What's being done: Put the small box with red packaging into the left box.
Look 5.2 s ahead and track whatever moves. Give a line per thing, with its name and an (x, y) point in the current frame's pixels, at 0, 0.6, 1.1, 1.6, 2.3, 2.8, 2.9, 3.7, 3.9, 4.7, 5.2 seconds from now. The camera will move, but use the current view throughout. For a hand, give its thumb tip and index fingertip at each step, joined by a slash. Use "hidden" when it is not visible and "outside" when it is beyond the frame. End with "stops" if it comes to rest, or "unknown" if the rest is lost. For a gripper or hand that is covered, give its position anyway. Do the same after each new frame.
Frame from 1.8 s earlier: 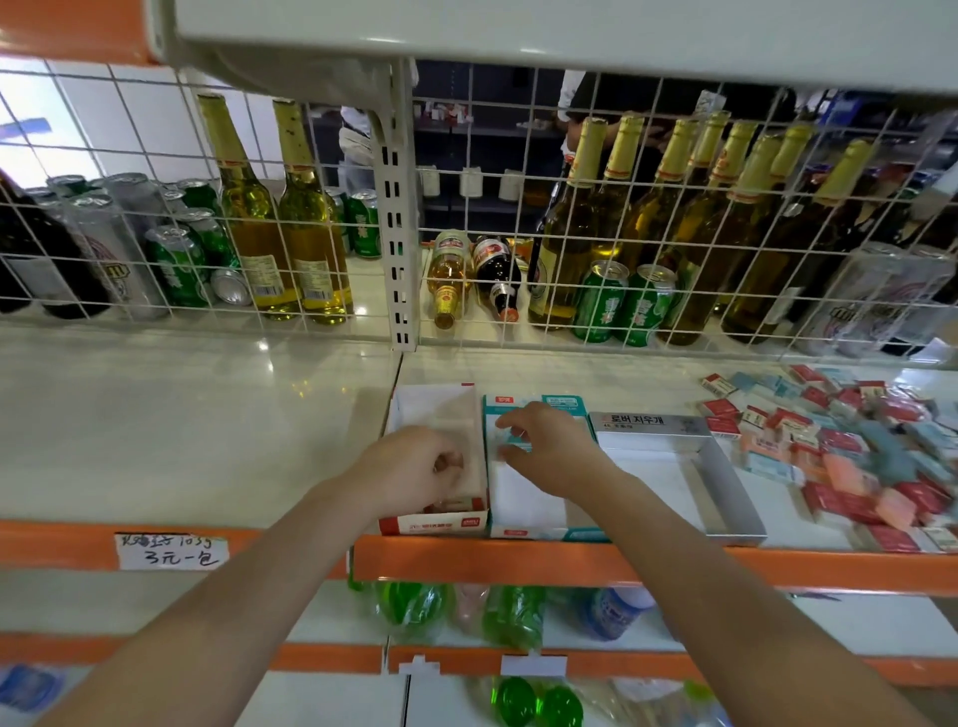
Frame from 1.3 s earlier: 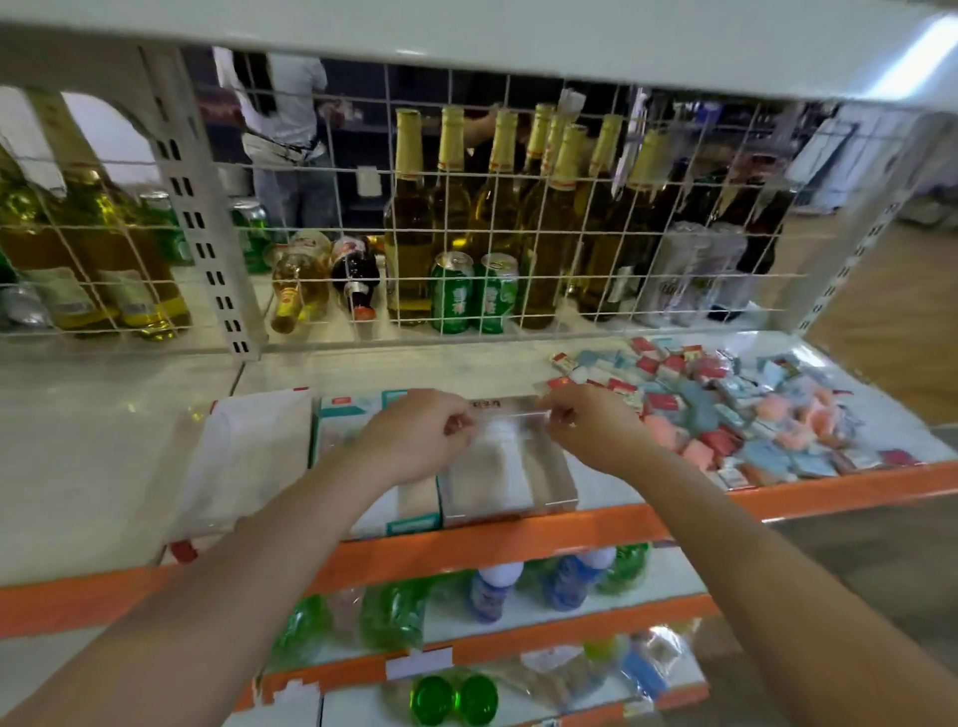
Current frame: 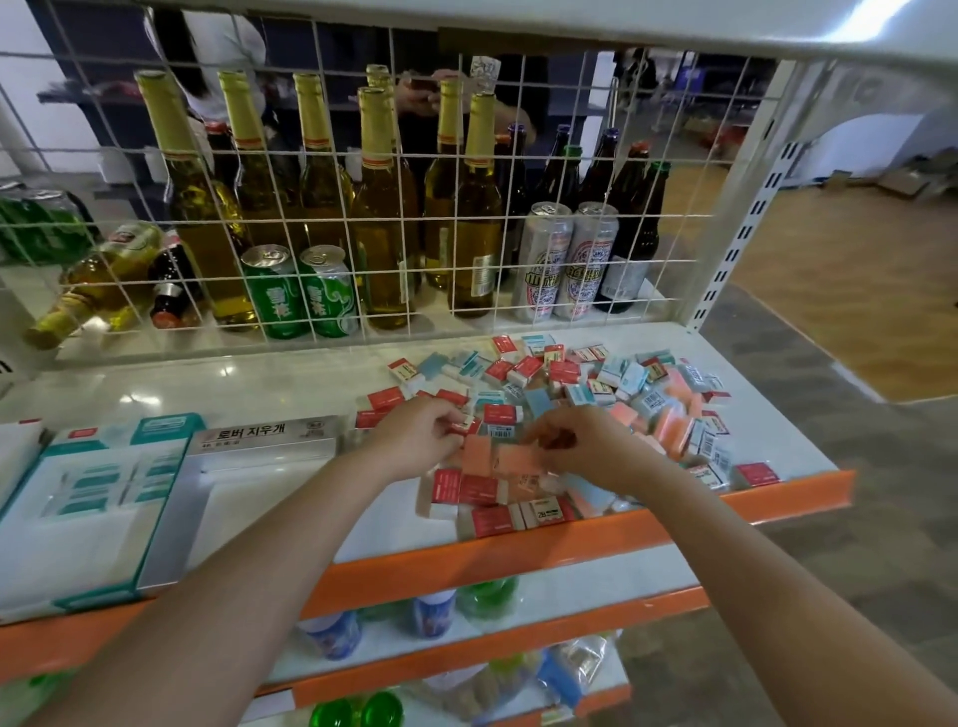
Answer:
pink wrapped eraser: (477, 454) (473, 455) (438, 428) (439, 443) (464, 435) (424, 435) (407, 440) (120, 491) (138, 487) (133, 480) (167, 487)
pink wrapped eraser: (519, 460) (561, 439) (527, 446) (535, 451) (546, 447) (500, 427) (485, 430) (269, 462) (257, 472) (264, 472) (266, 472)
left hand: (462, 432)/(466, 410) (480, 449)/(486, 435) (424, 414)/(440, 398) (440, 413)/(452, 401) (465, 435)/(474, 424) (423, 436)/(434, 413) (409, 440)/(421, 416) (179, 463)/(197, 448) (197, 456)/(210, 440) (229, 471)/(233, 421) (278, 440)/(290, 413)
right hand: (538, 453)/(518, 440) (574, 436)/(558, 426) (545, 436)/(529, 427) (537, 447)/(517, 432) (562, 446)/(559, 428) (521, 432)/(516, 414) (505, 435)/(501, 416) (291, 441)/(286, 429) (283, 448)/(273, 443) (270, 464)/(269, 420) (378, 416)/(377, 390)

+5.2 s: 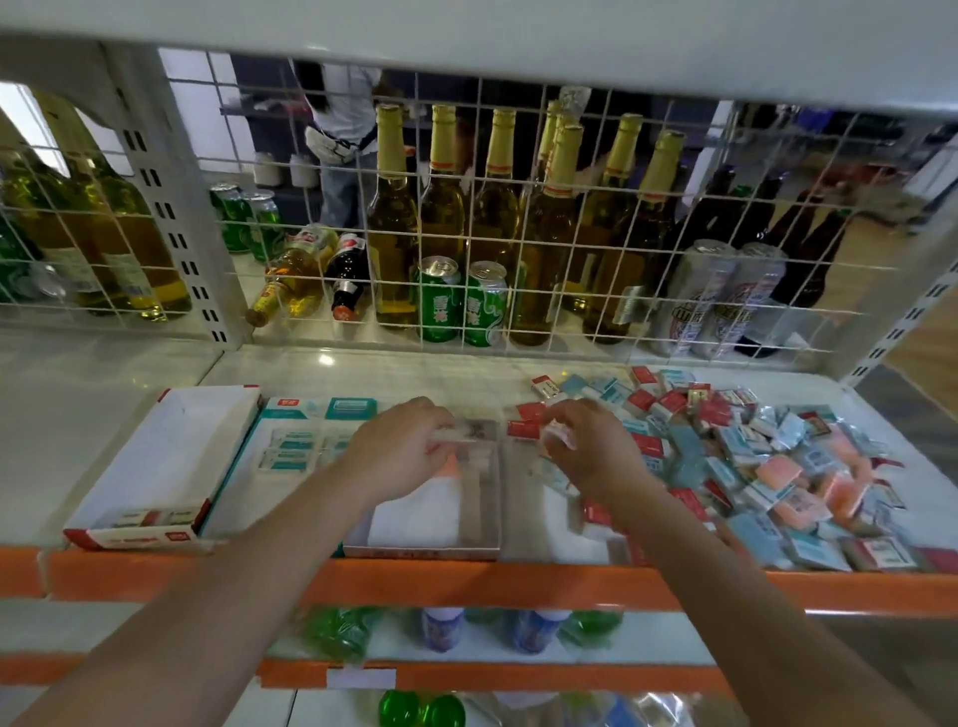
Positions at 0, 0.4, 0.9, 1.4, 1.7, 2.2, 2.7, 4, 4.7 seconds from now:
small red and white eraser box: (596, 517) (596, 517) (596, 517) (576, 494) (555, 466) (556, 468) hidden (571, 471) (587, 456)
small red and white eraser box: (636, 520) (636, 520) (636, 520) (631, 520) (628, 502) (640, 490) (626, 509) (643, 488) (647, 475)
left hand: (455, 436)/(460, 414) (572, 459)/(576, 444) (610, 527)/(596, 492) (588, 509)/(596, 466) (558, 466)/(562, 449) (564, 461)/(563, 452) (555, 474)/(557, 444) (560, 473)/(589, 440) (568, 451)/(575, 433)
right hand: (543, 429)/(539, 404) (663, 479)/(657, 456) (652, 502)/(649, 484) (627, 516)/(619, 486) (614, 507)/(625, 510) (637, 493)/(636, 478) (654, 503)/(653, 496) (666, 483)/(638, 464) (670, 474)/(654, 454)

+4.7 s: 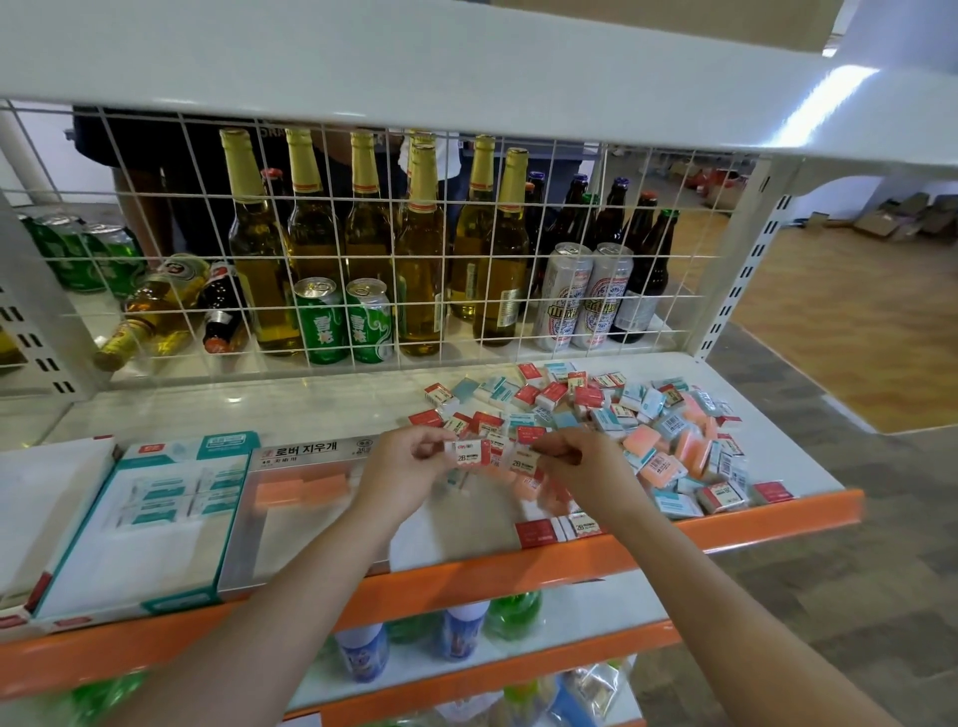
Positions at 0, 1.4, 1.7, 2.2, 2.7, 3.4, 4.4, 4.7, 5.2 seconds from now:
small red and white eraser box: (470, 453) (116, 489) outside outside outside stops
small red and white eraser box: (525, 462) (185, 474) (51, 520) (22, 555) (26, 574) stops
small red and white eraser box: hidden (562, 489) (562, 489) (562, 489) (562, 489) (562, 489) (562, 489) (567, 476) (592, 485)
left hand: (452, 452)/(458, 433) (76, 473)/(104, 451) outside outside outside/(17, 499) (48, 504)/(85, 489) (482, 487)/(485, 476) (516, 498)/(517, 491) (539, 537)/(534, 510)
right hand: (544, 458)/(531, 441) (216, 457)/(202, 448) (86, 492)/(70, 492) (42, 515)/(41, 508) (63, 512)/(84, 483) (156, 490)/(163, 473) (562, 486)/(570, 480) (557, 478)/(553, 446) (589, 480)/(587, 459)

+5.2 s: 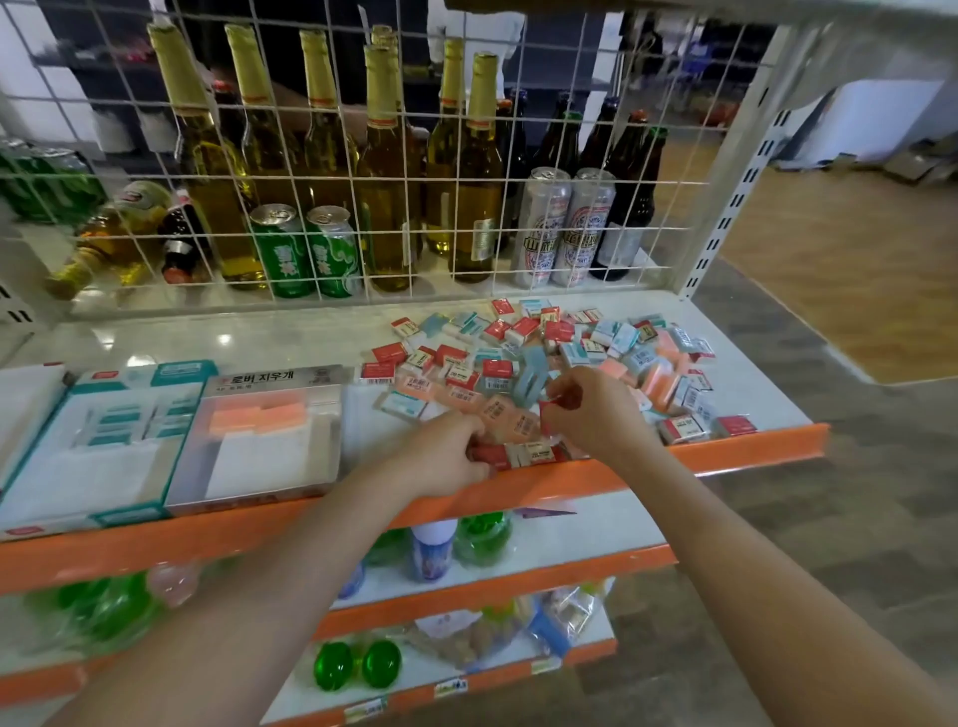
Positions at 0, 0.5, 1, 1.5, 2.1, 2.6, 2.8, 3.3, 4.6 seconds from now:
small red and white eraser box: (488, 454) (445, 416) (440, 439) (437, 442) (446, 422) (450, 390) (441, 395) (391, 391) outside
small red and white eraser box: (551, 415) (520, 417) (515, 425) (512, 427) (523, 423) (508, 384) (502, 394) (452, 388) outside
left hand: (493, 464)/(491, 439) (449, 417)/(445, 406) (446, 443)/(438, 415) (439, 450)/(436, 427) (450, 425)/(458, 410) (425, 387)/(438, 368) (420, 394)/(427, 371) (366, 386)/(374, 369) outside
right hand: (546, 409)/(546, 390) (528, 413)/(532, 401) (528, 431)/(522, 405) (517, 431)/(517, 410) (541, 421)/(527, 404) (529, 386)/(519, 359) (521, 393)/(509, 369) (473, 388)/(458, 363) outside

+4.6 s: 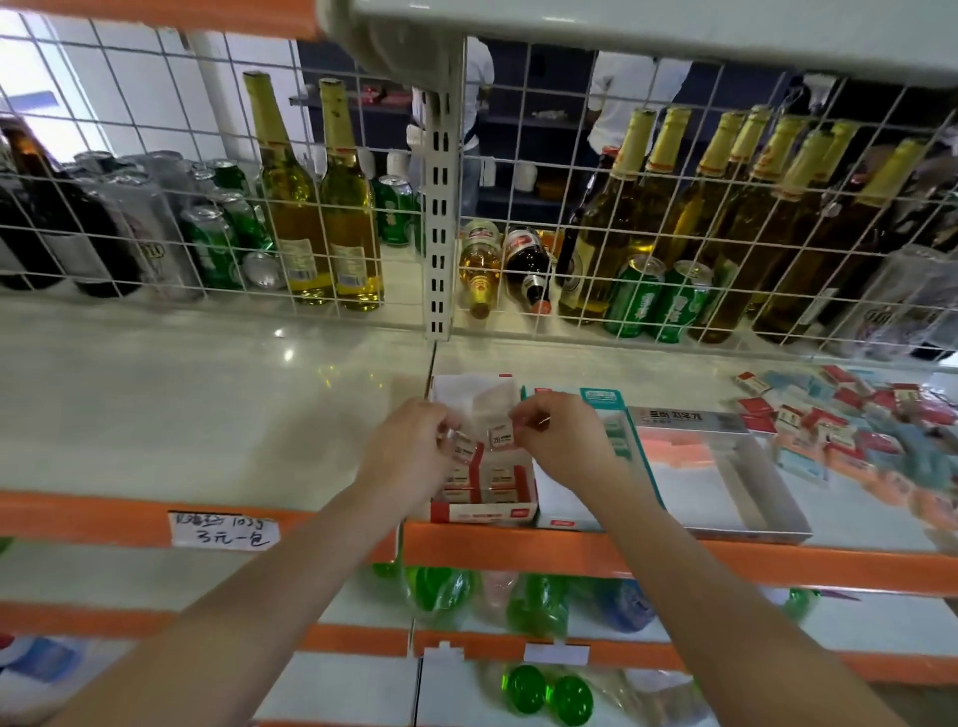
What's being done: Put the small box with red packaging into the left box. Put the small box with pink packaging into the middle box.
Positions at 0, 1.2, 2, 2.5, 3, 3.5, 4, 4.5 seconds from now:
pink wrapped eraser: (891, 489) (891, 489) (891, 489) (891, 489) (891, 489) (891, 489) (919, 475) outside
left hand: (452, 428)/(466, 421) (435, 413)/(454, 397) (492, 435)/(491, 435) (633, 413)/(627, 416) (831, 460)/(824, 452) (846, 461)/(832, 434) (835, 453)/(826, 438) (869, 473)/(853, 455)
right hand: (521, 420)/(510, 409) (519, 429)/(516, 406) (533, 428)/(529, 415) (745, 439)/(726, 440) (929, 493)/(904, 475) (909, 479)/(873, 460) (929, 471)/(920, 462) outside

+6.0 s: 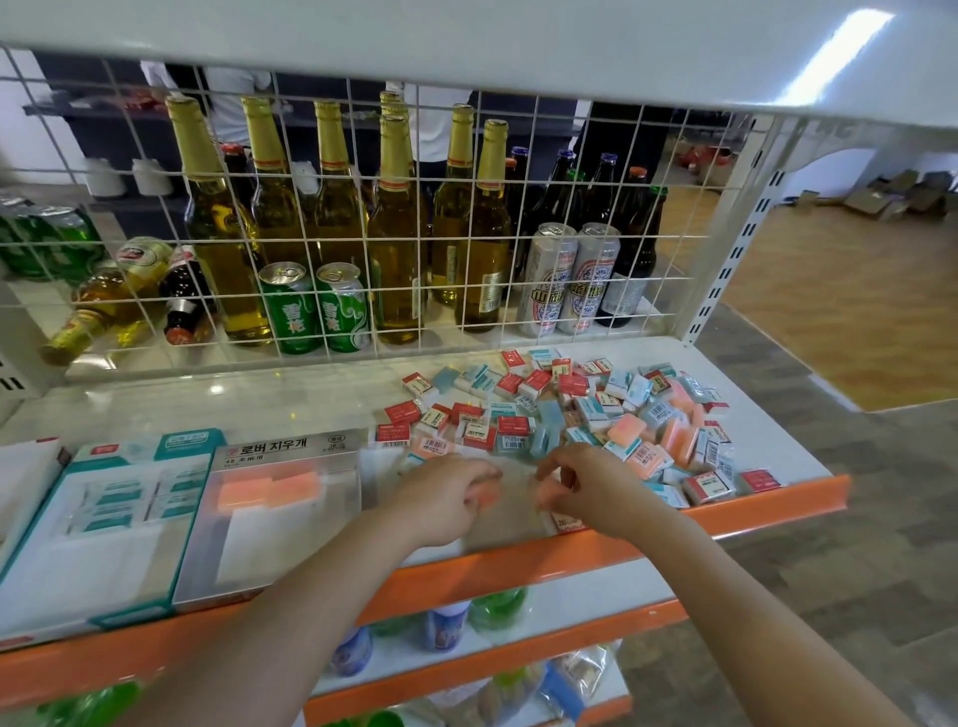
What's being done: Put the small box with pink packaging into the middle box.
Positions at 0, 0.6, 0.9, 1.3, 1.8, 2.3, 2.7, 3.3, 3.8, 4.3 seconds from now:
pink wrapped eraser: (482, 493) (473, 438) (465, 449) (393, 449) (238, 469) (227, 517) (244, 519) (254, 517) (265, 510) (274, 509)
pink wrapped eraser: (549, 492) (547, 439) (522, 454) (448, 447) (322, 454) (293, 502) (303, 512) (290, 512) (294, 506) (302, 504)
left hand: (479, 484)/(505, 458) (462, 437)/(469, 419) (448, 455)/(453, 437) (377, 444)/(387, 428) (209, 475)/(224, 450) (206, 498)/(228, 484) (210, 494)/(237, 478) (236, 515)/(239, 501) (255, 508)/(250, 492) (270, 490)/(278, 463)
right hand: (543, 493)/(530, 473) (564, 443)/(554, 424) (542, 461)/(533, 441) (472, 448)/(460, 431) (347, 440)/(336, 427) (315, 480)/(303, 475) (324, 498)/(314, 480) (296, 510)/(287, 483) (298, 504)/(298, 482) (325, 469)/(314, 449)

